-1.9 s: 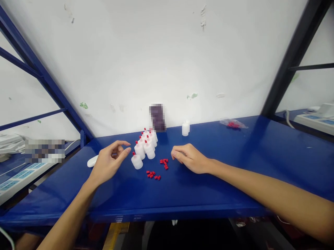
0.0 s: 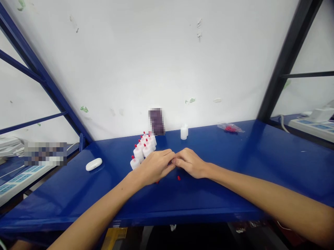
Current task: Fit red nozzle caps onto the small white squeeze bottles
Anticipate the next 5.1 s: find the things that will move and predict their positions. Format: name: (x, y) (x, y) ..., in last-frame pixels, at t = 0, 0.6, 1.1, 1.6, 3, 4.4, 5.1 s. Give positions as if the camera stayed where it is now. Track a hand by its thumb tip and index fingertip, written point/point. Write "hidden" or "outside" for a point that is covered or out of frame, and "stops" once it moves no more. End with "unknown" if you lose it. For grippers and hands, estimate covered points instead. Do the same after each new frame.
white squeeze bottle: (160, 161) (134, 161) stops
left hand: (175, 162)/(172, 166) (132, 149)/(130, 158) (133, 151)/(128, 155) (179, 171)/(174, 168) (178, 159)/(180, 160) (159, 164)/(158, 162) (173, 160)/(172, 161)
right hand: (173, 160)/(183, 167) (173, 153)/(180, 163) (176, 150)/(182, 158) (180, 144)/(184, 155) (175, 156)/(178, 165) (178, 151)/(176, 159) (178, 152)/(180, 162)

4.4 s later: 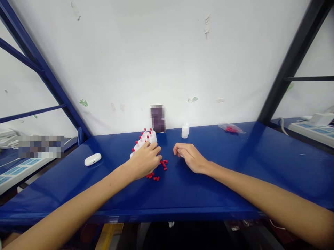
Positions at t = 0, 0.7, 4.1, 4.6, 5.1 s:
white squeeze bottle: (180, 155) (182, 157) (154, 159) stops
stack of white squeeze bottles: (185, 131) (185, 131) (185, 130) (185, 134) (185, 143)
left hand: (159, 161)/(158, 160) (174, 158)/(173, 159) unknown
right hand: (179, 149)/(177, 157) (180, 150)/(182, 160) (184, 121)/(182, 119) (184, 126)/(182, 126) (185, 140)/(180, 140)

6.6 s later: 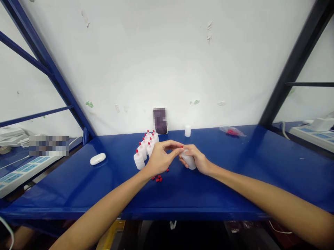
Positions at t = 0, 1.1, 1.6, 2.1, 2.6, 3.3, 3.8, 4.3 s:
stack of white squeeze bottles: (189, 160) hidden (191, 148) (190, 152) (188, 156) (184, 166) (184, 164) (184, 163)
red nozzle cap: hidden hidden hidden hidden hidden (172, 163) (162, 152) (153, 143)
left hand: (184, 149)/(184, 147) (164, 145)/(163, 146) (154, 151)/(154, 151) (150, 147)/(149, 150) (150, 172)/(156, 168) (174, 164)/(172, 163) (180, 168)/(182, 167) (159, 147)/(157, 148)
right hand: (184, 151)/(184, 158) (182, 146)/(189, 159) (178, 151)/(190, 155) (184, 147)/(188, 158) (183, 147)/(179, 157) (177, 157)/(184, 171) (176, 164)/(186, 173) (176, 155)/(176, 164)

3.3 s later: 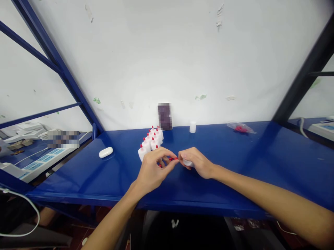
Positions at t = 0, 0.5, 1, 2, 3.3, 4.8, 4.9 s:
white squeeze bottle: hidden hidden (163, 142) (153, 150) stops
red nozzle cap: (175, 159) (165, 149) (157, 139) (151, 143) stops
left hand: (177, 161)/(175, 160) (183, 164)/(185, 164) (162, 143)/(160, 144) (151, 144)/(151, 142) (160, 169)/(162, 169) (183, 169)/(185, 169) (184, 170)/(186, 170)
right hand: (180, 153)/(187, 167) (179, 160)/(189, 169) (179, 152)/(180, 160) (179, 152)/(181, 161) (179, 153)/(185, 165) (179, 167)/(179, 176) (179, 168)/(177, 176)

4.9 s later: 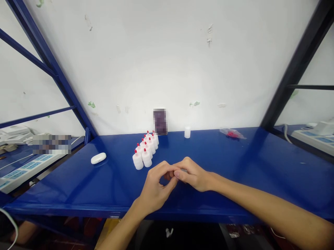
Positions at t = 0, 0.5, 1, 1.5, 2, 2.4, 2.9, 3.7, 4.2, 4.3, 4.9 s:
stack of white squeeze bottles: hidden hidden (185, 162) (183, 168) (181, 165) (180, 168) (178, 171) hidden hidden hidden hidden
left hand: (178, 176)/(181, 175) (135, 171)/(135, 173) (150, 171)/(154, 168) (157, 171)/(158, 174) (159, 169)/(161, 173) (164, 166)/(166, 164) (172, 175)/(174, 173) (174, 177)/(176, 176) (135, 162)/(130, 169) (136, 163)/(134, 166) (140, 163)/(139, 164)
right hand: (173, 173)/(172, 182) (171, 165)/(182, 174) (175, 163)/(179, 168) (177, 162)/(177, 171) (175, 160)/(174, 166) (174, 161)/(181, 172) (174, 176)/(178, 175) (172, 178)/(175, 178) (171, 170)/(171, 172) (172, 170)/(174, 175) (173, 181)/(171, 177)

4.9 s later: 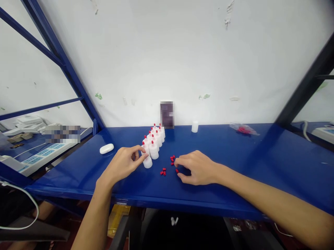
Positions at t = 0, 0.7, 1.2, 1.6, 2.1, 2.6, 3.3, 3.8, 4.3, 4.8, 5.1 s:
stack of white squeeze bottles: hidden hidden (187, 163) hidden hidden hidden hidden (200, 148) (188, 159) (186, 166) (194, 168)
white squeeze bottle: hidden hidden hidden hidden hidden hidden (177, 171) (146, 158) stops
red nozzle cap: (177, 171) (175, 163) (179, 164) (180, 165) hidden hidden (171, 165) (144, 151) stops
red nozzle cap: hidden hidden hidden hidden hidden hidden hidden hidden hidden (172, 171) (186, 165)
left hand: (147, 155)/(146, 155) (176, 164)/(179, 161) (177, 166)/(178, 164) (181, 167)/(179, 168) (178, 165)/(175, 174) (182, 173)/(180, 174) (171, 166)/(171, 168) (146, 153)/(144, 153) (159, 170)/(163, 169) (171, 175)/(172, 175) (187, 168)/(187, 167)
right hand: (180, 173)/(178, 169) (175, 161)/(176, 165) (179, 170)/(173, 156) (180, 172)/(170, 158) (180, 165)/(171, 157) (186, 163)/(185, 166) (178, 165)/(171, 162) (186, 149)/(191, 150) (187, 155)/(181, 154) (185, 170)/(179, 173) (187, 158)/(185, 169)

